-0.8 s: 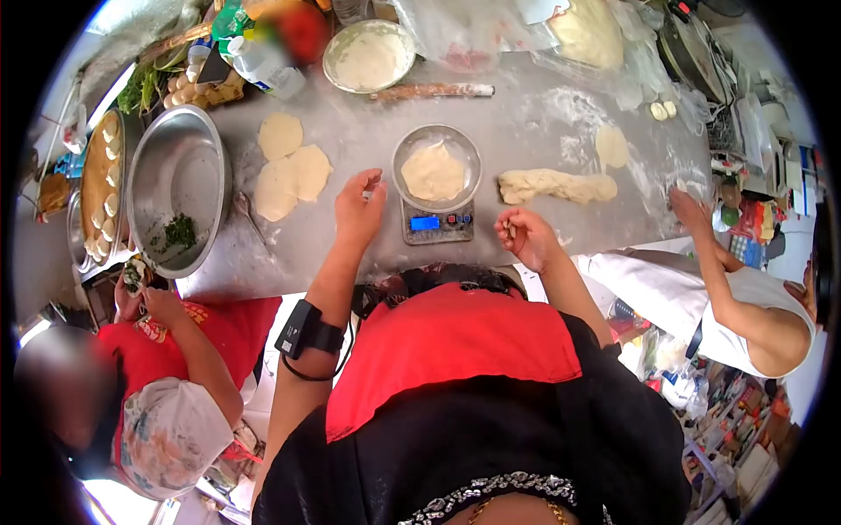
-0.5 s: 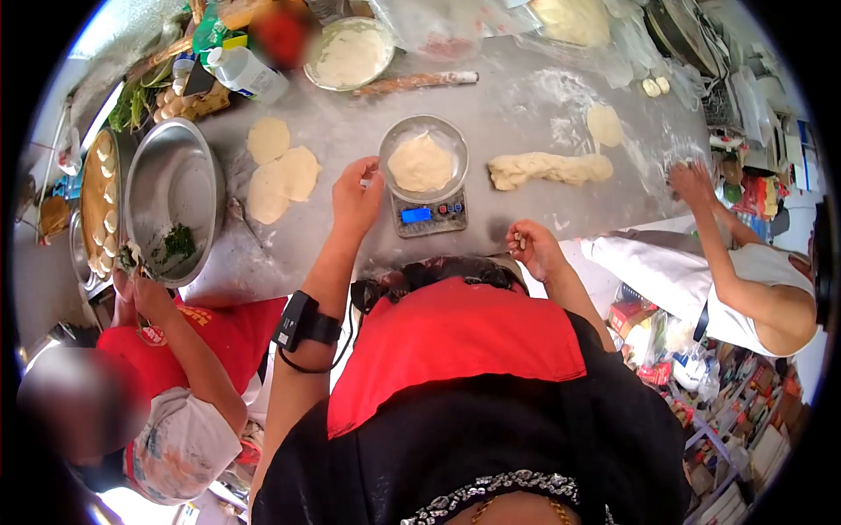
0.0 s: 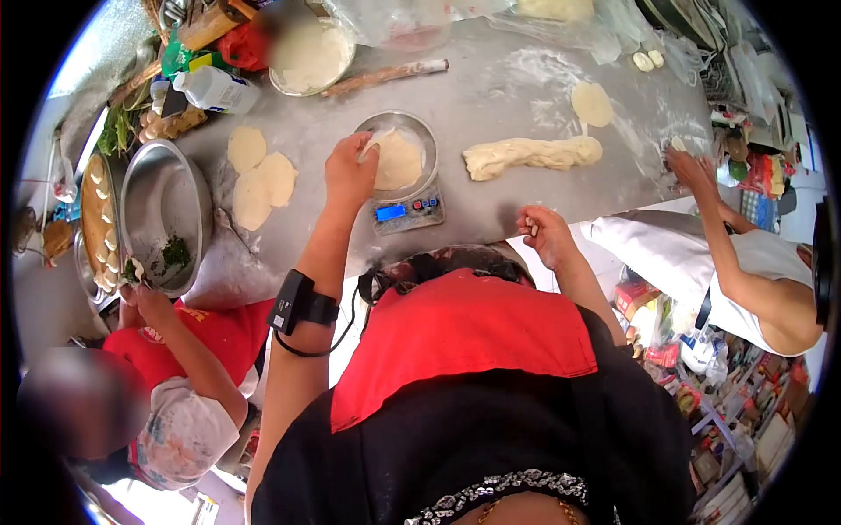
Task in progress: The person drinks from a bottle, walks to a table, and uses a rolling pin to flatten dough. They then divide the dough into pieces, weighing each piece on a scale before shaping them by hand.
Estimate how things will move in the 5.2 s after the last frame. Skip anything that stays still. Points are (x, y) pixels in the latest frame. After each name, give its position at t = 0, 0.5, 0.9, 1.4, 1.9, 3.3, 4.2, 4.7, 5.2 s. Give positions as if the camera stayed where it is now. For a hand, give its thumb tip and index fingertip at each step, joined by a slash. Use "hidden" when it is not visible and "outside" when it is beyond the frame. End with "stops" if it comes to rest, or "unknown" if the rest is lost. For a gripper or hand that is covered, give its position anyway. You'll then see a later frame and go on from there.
digital scale with round metal pan: (399, 175) (399, 175) (399, 175) (394, 182) (416, 121) (410, 124) (399, 141) stops
flat round piece of dough: (396, 160) (408, 164) (567, 60) stops
long dough log: (531, 154) (531, 154) (531, 154) (537, 154) (539, 153) (552, 170) (560, 164) (578, 155) (559, 165)
small wedge-shaped dough lump: hidden hidden hidden hidden hidden hidden (494, 184) (486, 123) (499, 131)
left hand: (376, 149)/(368, 137) (399, 152)/(389, 152) (491, 81)/(475, 67) (373, 228)/(358, 228) (397, 190)/(380, 178) (363, 145)/(378, 148) (522, 177)/(511, 167) (502, 127)/(489, 103) (380, 119)/(357, 108)
right hand: (530, 210)/(524, 212) (548, 188)/(544, 190) (569, 163)/(564, 162) (492, 176)/(485, 150) (492, 170)/(487, 146) (448, 180)/(443, 145) (510, 193)/(504, 176) (530, 191)/(519, 165) (533, 110)/(540, 95)

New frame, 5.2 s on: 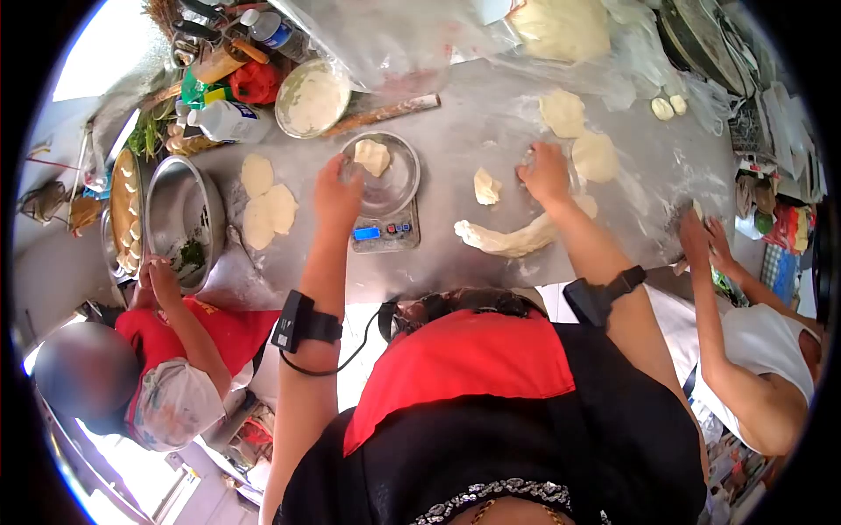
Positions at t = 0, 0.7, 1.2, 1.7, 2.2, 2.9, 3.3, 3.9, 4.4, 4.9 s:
small rounded dough lump: (372, 157) (369, 180) (340, 178) (388, 204) (364, 188) (372, 180) (372, 180) (406, 184) (478, 198) (532, 150)
left hand: (362, 172)/(344, 159) (365, 188)/(368, 160) (328, 168)/(344, 155) (388, 209)/(395, 179) (362, 183)/(365, 164) (327, 201)/(326, 191) (333, 197)/(334, 187) (396, 197)/(391, 176) (430, 222)/(423, 189) (358, 218)/(356, 204)
right hand: (525, 165)/(534, 148) (510, 193)/(514, 176) (517, 182)/(510, 165) (440, 200)/(441, 190) (431, 212)/(433, 177) (474, 238)/(473, 219) unknown

